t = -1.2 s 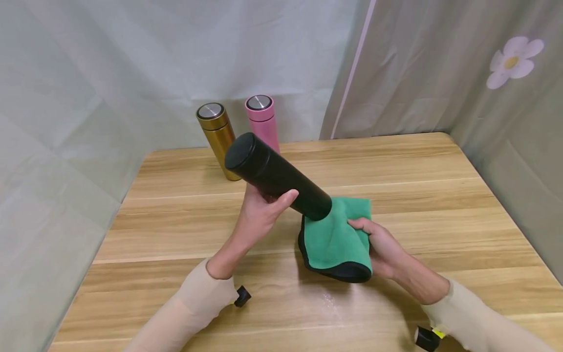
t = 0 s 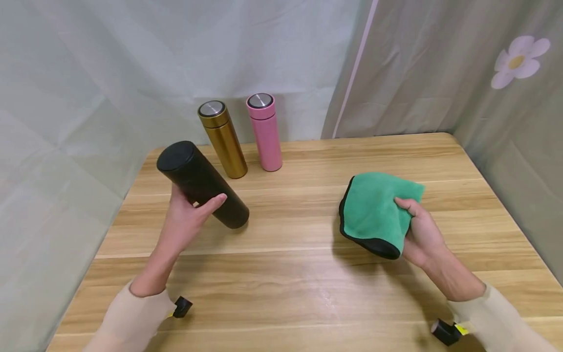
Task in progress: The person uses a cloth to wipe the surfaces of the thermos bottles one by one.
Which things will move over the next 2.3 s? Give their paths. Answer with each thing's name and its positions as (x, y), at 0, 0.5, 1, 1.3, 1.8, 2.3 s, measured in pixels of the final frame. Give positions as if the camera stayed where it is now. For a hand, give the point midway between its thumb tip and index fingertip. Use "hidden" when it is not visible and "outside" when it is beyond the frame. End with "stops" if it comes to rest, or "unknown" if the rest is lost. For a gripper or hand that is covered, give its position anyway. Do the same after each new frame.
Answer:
black thermos bottle: (204, 186) (172, 174) (162, 169) stops
left hand: (201, 180) (168, 168) (155, 163) stops

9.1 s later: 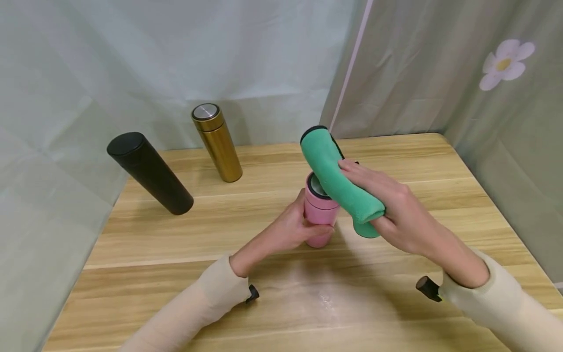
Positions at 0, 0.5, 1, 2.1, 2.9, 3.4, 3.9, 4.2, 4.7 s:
pink thermos bottle: (321, 211) (313, 235) hidden (320, 212) (315, 215) (318, 229) (322, 243) (317, 215) (320, 211)
green cloth with black trim: (342, 180) (327, 197) (305, 190) (344, 186) (344, 204) (318, 208) (308, 196) (318, 189) (342, 185)
right hand: (344, 186) (333, 211) (301, 199) (341, 177) (358, 225) (335, 227) (314, 205) (310, 176) (340, 175)

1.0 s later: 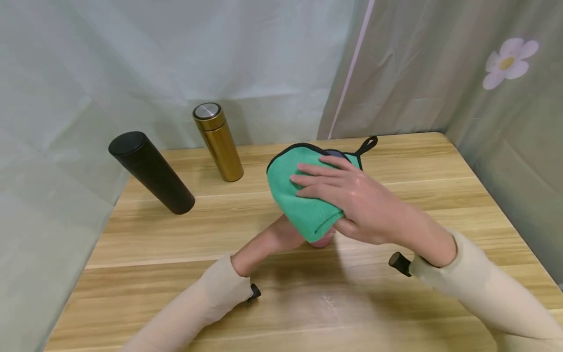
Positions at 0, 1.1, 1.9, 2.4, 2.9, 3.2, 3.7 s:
pink thermos bottle: hidden (323, 212) (317, 214) (321, 229) (324, 243) (319, 215) (322, 211)
green cloth with black trim: (308, 190) (347, 186) (347, 204) (321, 208) (311, 196) (321, 188) (345, 184)
right hand: (304, 199) (344, 176) (361, 225) (339, 227) (317, 204) (312, 176) (343, 175)

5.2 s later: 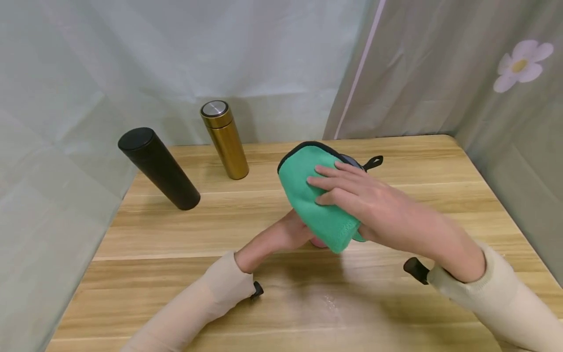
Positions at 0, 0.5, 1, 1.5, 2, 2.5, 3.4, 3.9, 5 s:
pink thermos bottle: (318, 241) (328, 209) (329, 209) (330, 210) (330, 210) (330, 210) (328, 210) stops
green cloth with black trim: (318, 195) (336, 178) (360, 176) (362, 184) (361, 192) (354, 220) (359, 222) (374, 205) (350, 208)
left hand: (324, 214) (325, 208) (327, 206) (327, 207) (327, 206) (326, 204) (323, 205) (316, 204) (316, 207)
right hand: (330, 209) (333, 166) (348, 162) (348, 180) (344, 192) (334, 221) (341, 211) (360, 207) (337, 206)

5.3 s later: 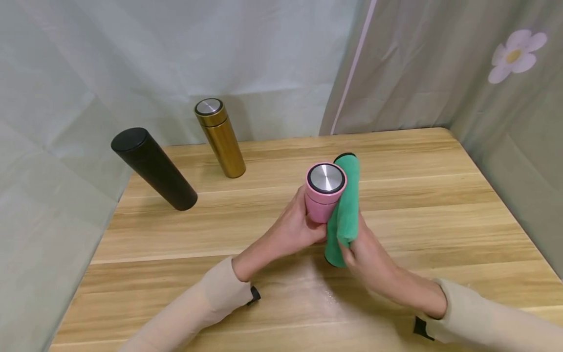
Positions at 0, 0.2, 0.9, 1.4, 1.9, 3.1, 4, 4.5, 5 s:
pink thermos bottle: (323, 205) (324, 205) (322, 206) (319, 203) (320, 204) (318, 203) (319, 202) (317, 201) (297, 180)
green cloth with black trim: (346, 210) (344, 217) (342, 233) (351, 223) (360, 207) (342, 206) (336, 231) (343, 228) (358, 216)
left hand: (314, 204) (312, 206) (310, 204) (311, 204) (306, 198) (310, 204) (311, 202) (310, 199) (294, 180)
right hand: (329, 214) (328, 220) (330, 222) (342, 208) (356, 197) (323, 210) (320, 230) (330, 224) (349, 216)

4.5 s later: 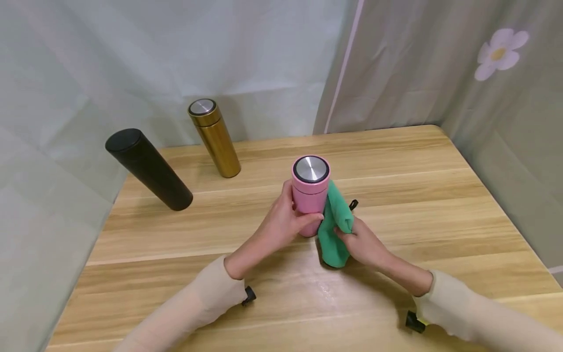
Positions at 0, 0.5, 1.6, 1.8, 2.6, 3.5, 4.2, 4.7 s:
pink thermos bottle: (310, 198) (289, 177) (282, 165) (282, 168) (275, 162) (269, 163) (274, 172) (271, 172)
green cloth with black trim: (336, 224) (350, 212) (338, 214) (339, 209) (313, 222) (335, 227) (344, 202) (332, 199)
left hand: (303, 196) (287, 177) (285, 168) (287, 172) (278, 168) (273, 167) (276, 174) (275, 174)
right hand: (323, 221) (342, 212) (329, 203) (329, 198) (310, 210) (330, 217) (335, 192) (321, 193)

